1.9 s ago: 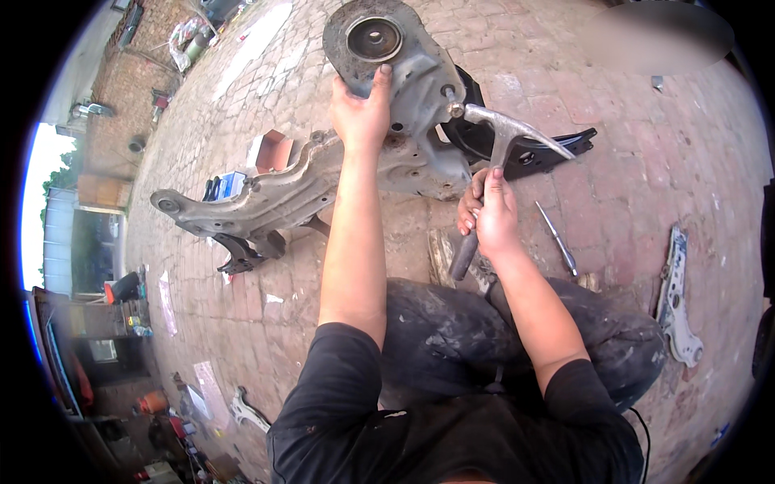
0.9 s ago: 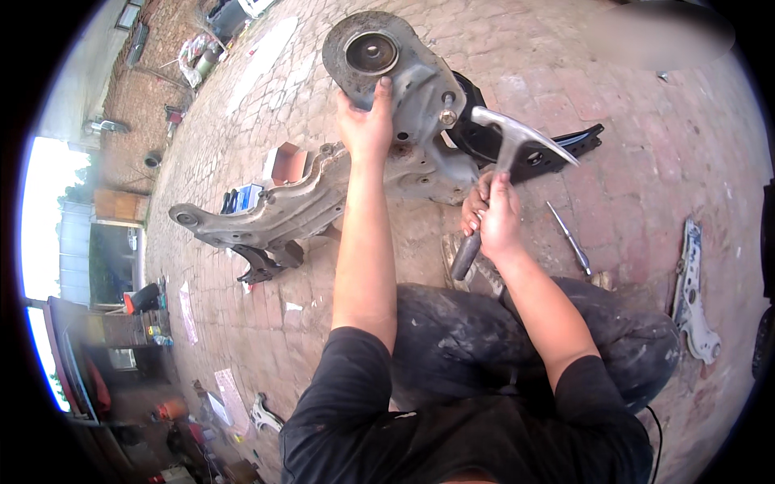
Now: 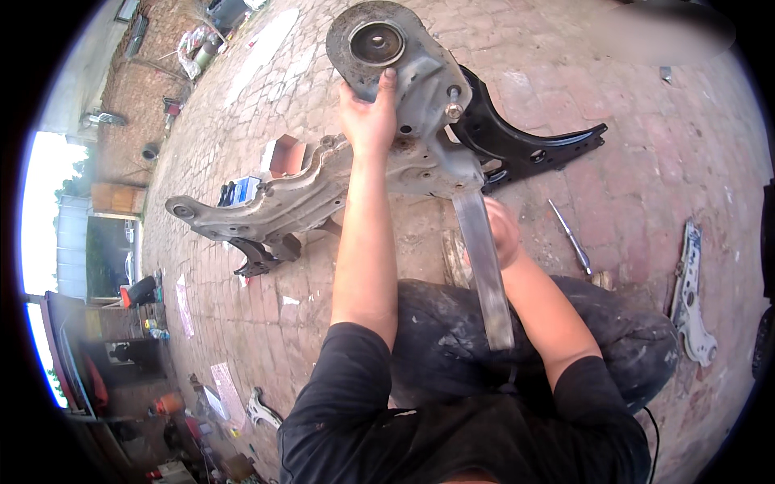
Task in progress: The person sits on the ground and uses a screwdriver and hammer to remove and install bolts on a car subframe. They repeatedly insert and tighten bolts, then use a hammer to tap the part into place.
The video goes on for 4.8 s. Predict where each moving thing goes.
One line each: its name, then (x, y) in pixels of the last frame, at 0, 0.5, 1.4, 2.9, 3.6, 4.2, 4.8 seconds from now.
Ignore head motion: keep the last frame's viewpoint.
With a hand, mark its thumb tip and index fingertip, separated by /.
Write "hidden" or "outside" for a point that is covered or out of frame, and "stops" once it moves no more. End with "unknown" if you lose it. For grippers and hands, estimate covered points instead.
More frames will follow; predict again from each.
grey metal car subframe: (327, 181) (329, 177) (330, 180) (336, 177) (339, 182) stops
steel hammer with dark grip: (483, 260) (485, 157) (501, 202) (488, 150) (543, 250) (474, 146) (549, 224)
left hand: (392, 71)/(366, 71) (394, 69)/(366, 70) (394, 72)/(364, 72) (405, 67)/(377, 72) (404, 78)/(375, 83) (404, 71)/(374, 77) (410, 80)/(374, 82)
right hand: (460, 226)/(469, 218) (478, 180)/(481, 163) (490, 225)/(471, 219) (477, 163)/(481, 174) (500, 251)/(495, 221) (469, 163)/(468, 174) (515, 236)/(505, 205)

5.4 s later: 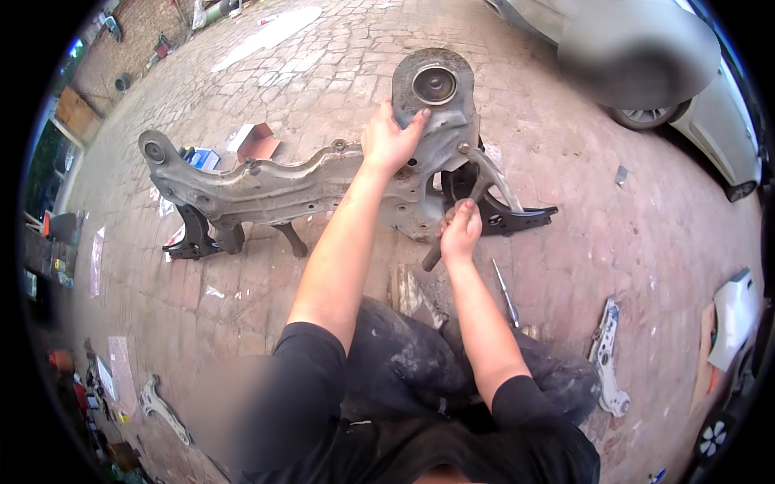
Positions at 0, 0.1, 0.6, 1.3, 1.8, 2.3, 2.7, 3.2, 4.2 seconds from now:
grey metal car subframe: (332, 179) (331, 182) (329, 179) (353, 158) (278, 222) (273, 257) (285, 259) (352, 260) (398, 259)
steel hammer with dark grip: (477, 191) (498, 229) (524, 215) (566, 285) (547, 299) stops
left hand: (427, 114)/(392, 105) (427, 118)/(392, 107) (440, 119)/(405, 104) (479, 65)/(438, 64) (425, 127)/(392, 107) (128, 262)/(122, 282) (128, 286)/(121, 301) (135, 310)/(131, 331) (395, 217)/(399, 208)
right hand: (472, 201)/(456, 211) (484, 233)/(464, 227) (517, 210)/(501, 224) (559, 297)/(570, 303) (466, 104)/(477, 79) (475, 253)/(492, 216) (469, 312)/(496, 255) (459, 351)/(492, 296) (527, 265)/(533, 264)

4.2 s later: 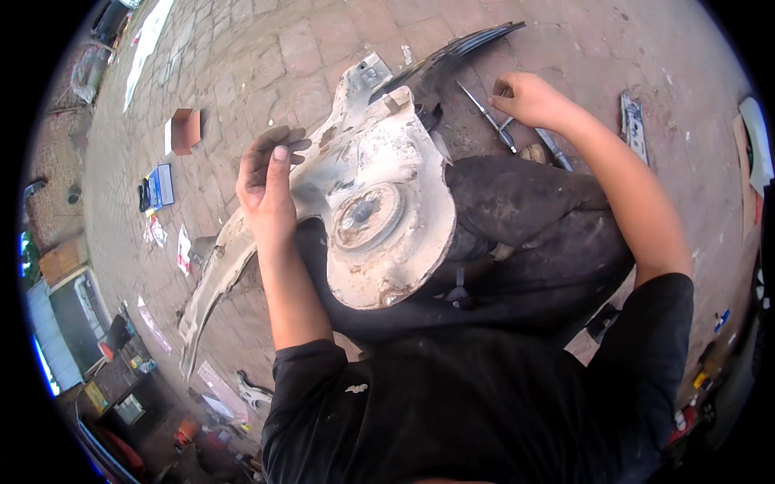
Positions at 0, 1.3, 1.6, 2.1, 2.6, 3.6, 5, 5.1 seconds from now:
grey metal car subframe: (309, 181) (274, 176) (284, 176) (293, 133) (246, 205) (270, 212) (230, 211) (231, 211)
left hand: (275, 148)/(282, 129) (212, 151)/(187, 158) (193, 117)/(190, 105) (206, 85)/(199, 88) (294, 99)/(258, 85) (347, 243)/(292, 183) (174, 239)/(174, 240) (176, 242)/(176, 244)
right hand: (489, 100)/(500, 94) (563, 309)/(575, 306) (597, 246)/(606, 247) (626, 184)/(638, 182) (539, 128)/(561, 72) (494, 103)/(461, 76) outside outside

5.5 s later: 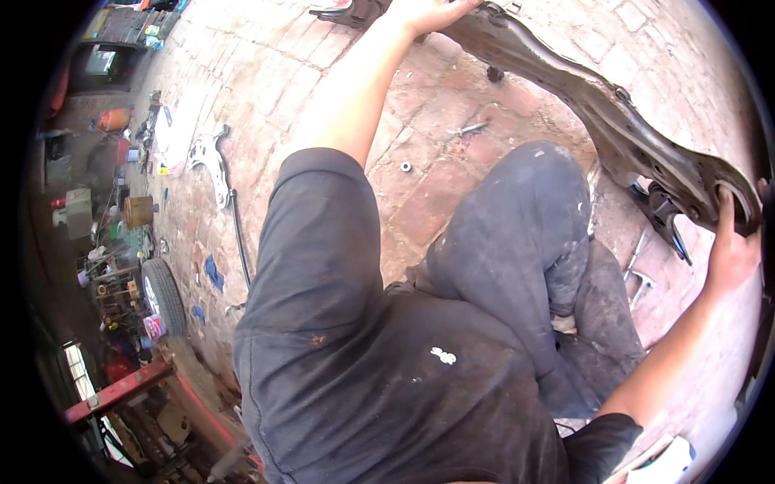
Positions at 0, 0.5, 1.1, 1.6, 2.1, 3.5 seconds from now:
grey metal car subframe: (575, 87) (597, 76) hidden hidden (560, 63) (641, 168)
small steel nut: (406, 167) (406, 167) (406, 167) (414, 170) (440, 126) (701, 177)
left hand: outside (424, 116)/(404, 89) (394, 183)/(384, 168) (414, 179)/(405, 162) (449, 126)/(437, 117) (673, 171)/(673, 158)

